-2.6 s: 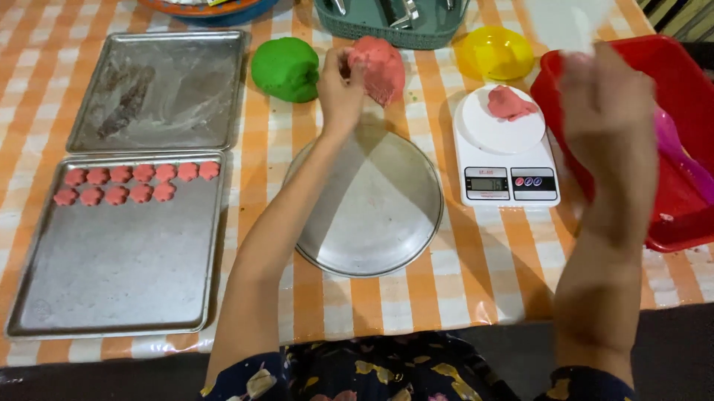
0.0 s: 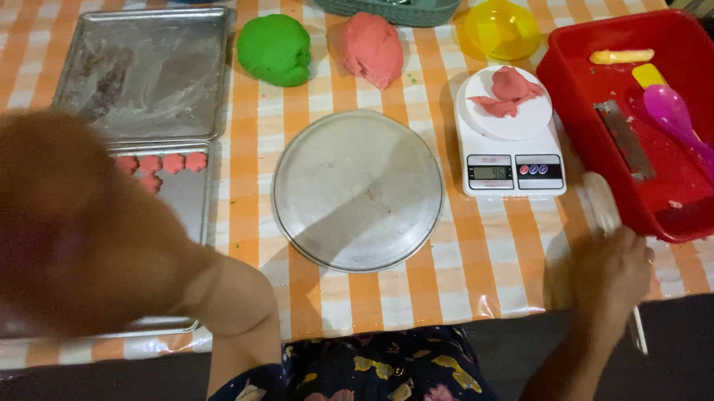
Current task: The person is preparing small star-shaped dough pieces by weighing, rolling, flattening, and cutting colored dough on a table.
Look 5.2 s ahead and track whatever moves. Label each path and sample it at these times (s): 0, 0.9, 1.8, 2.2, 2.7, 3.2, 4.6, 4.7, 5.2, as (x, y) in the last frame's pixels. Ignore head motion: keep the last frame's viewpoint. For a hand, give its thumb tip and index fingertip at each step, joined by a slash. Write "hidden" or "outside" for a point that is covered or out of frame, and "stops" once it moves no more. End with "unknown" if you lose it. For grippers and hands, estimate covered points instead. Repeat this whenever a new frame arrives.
white plastic spatula: (611, 239) (389, 60) (668, 6) (708, 42) (672, 66) (678, 48) (596, 188) (586, 205) (586, 205)
left hand: (35, 185)/(49, 160) (344, 64)/(345, 76) (491, 84)/(494, 95) (443, 6)/(453, 13) (47, 1)/(108, 84) (55, 9)/(103, 50) outside/(93, 44) outside/(80, 40) (94, 11)/(164, 58)
right hand: (616, 240)/(615, 243) (396, 70)/(396, 64) (668, 37)/(662, 61) (666, 77)/(687, 65) (657, 81)/(666, 76) (667, 78)/(679, 73) (473, 92)/(493, 69) (479, 89)/(495, 78) (478, 80)/(492, 78)

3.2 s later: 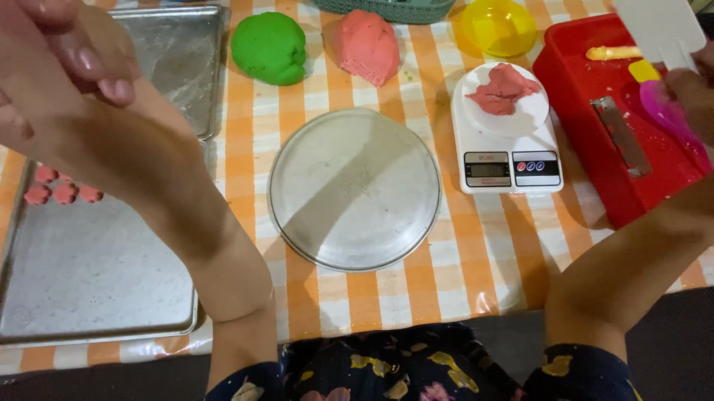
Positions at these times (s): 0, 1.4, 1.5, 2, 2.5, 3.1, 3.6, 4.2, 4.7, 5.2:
white plastic spatula: (672, 45) (590, 189) (581, 205) stops
small portion of pink dough: (502, 89) (493, 92) (491, 91) (492, 87) (492, 87) (392, 124) (364, 145) (394, 126) (365, 140) (391, 174)
left hand: (26, 15)/(79, 57) outside/(66, 52) outside/(52, 48) (58, 20)/(140, 66) outside/(169, 45) (402, 93)/(427, 83) (363, 63)/outside (433, 108)/(421, 48) (329, 50)/(341, 30) (336, 95)/(371, 13)
right hand: (661, 74)/(673, 68) (467, 90)/(487, 66) (473, 87)/(489, 76) (472, 78)/(486, 75) (480, 66)/(491, 83) (417, 91)/(405, 70) (364, 174)/(348, 116) (397, 58)/(389, 78) (384, 140)/(384, 31) (436, 113)/(387, 170)

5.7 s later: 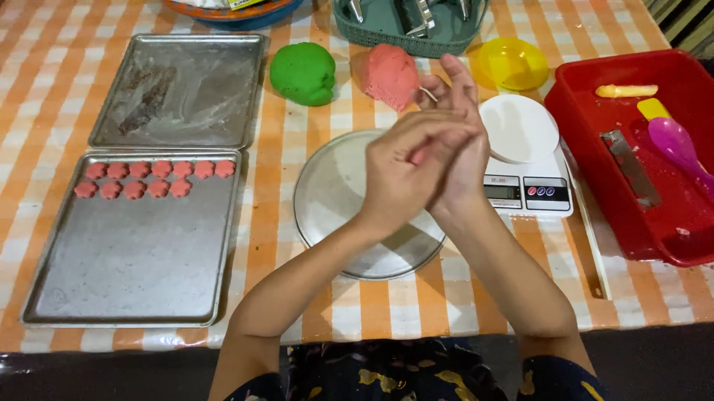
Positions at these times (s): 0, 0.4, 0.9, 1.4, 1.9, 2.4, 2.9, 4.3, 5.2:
small portion of pink dough: (424, 154) (398, 149) (405, 171) (407, 141) (419, 194) (432, 182) (421, 166) (419, 155) (392, 196)
left hand: (463, 135)/(471, 129) (373, 81)/(374, 47) (382, 99)/(405, 75) (381, 99)/(398, 94) (410, 104)/(430, 152) (442, 135)/(464, 134) (413, 107)/(441, 85) (451, 129)/(452, 98) (379, 92)/(423, 43)
right hand: (460, 86)/(445, 63) (417, 83)/(398, 62) (430, 103)/(404, 175) (432, 164)/(426, 139) (447, 166)/(413, 192) (513, 78)/(488, 58) (453, 137)/(432, 168) (510, 92)/(460, 114) (422, 147)/(388, 168)

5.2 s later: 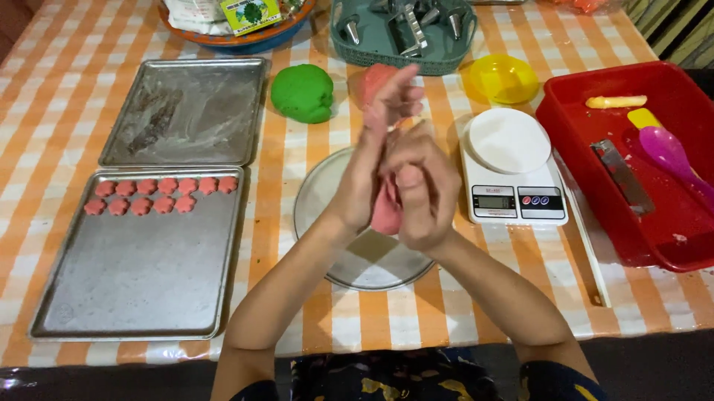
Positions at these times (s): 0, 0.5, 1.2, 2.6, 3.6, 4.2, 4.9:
small portion of pink dough: (387, 206) (420, 191) (409, 186) (419, 179) (393, 177) (413, 169) (380, 175)
left hand: (372, 109)/(413, 64) (427, 132)/(450, 101) (392, 111)/(436, 111) (371, 122)/(413, 103) (333, 95)/(368, 76) (418, 134)/(445, 125) (343, 126)/(344, 86)
right hand: (413, 159)/(382, 180) (452, 130)/(424, 169) (446, 161)/(413, 203) (489, 129)/(422, 174) (429, 108)/(393, 162) (452, 88)/(416, 52) (370, 148)/(373, 178)

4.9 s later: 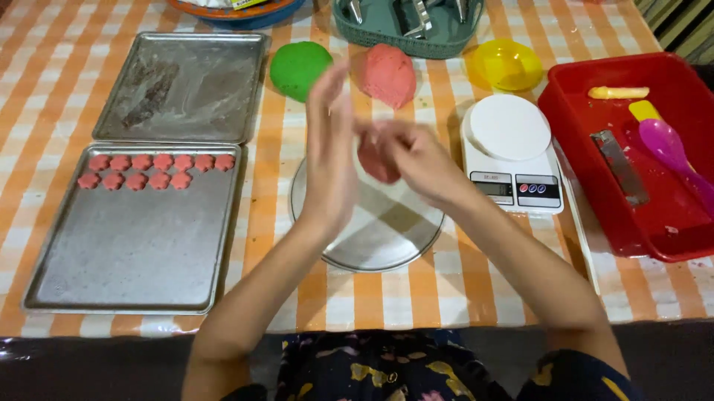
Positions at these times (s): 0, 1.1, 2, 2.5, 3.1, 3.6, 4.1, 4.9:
small portion of pink dough: (378, 157) (362, 180) (394, 212) (349, 200) (356, 179) (368, 170) (381, 179) (366, 188)
left hand: (343, 102)/(344, 63) (370, 247)/(326, 191) (367, 249)/(327, 194) (366, 249)/(333, 197) (365, 249)/(327, 198) stops
right hand: (369, 129)/(372, 160) (319, 173)/(318, 146) (360, 208)/(351, 171) (292, 210)/(293, 165) (299, 189)/(298, 147) (315, 146)/(315, 131) (349, 160)/(351, 143) (370, 195)/(346, 160)

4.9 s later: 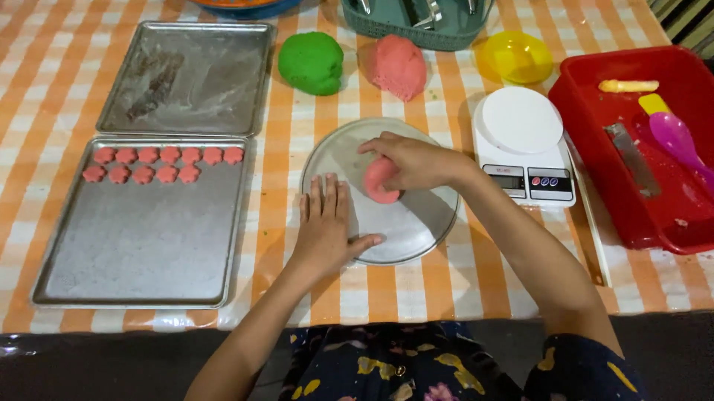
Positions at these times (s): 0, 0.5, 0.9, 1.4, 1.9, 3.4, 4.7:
small portion of pink dough: (383, 180) (387, 194) (390, 182) (385, 189) (385, 195) (370, 176) (379, 191)
right hand: (387, 188)/(362, 152) (358, 170)/(350, 143) (354, 138)/(332, 147) (371, 115)/(343, 120) (364, 181)/(368, 185) (323, 167)/(322, 146) (340, 169)/(326, 153)

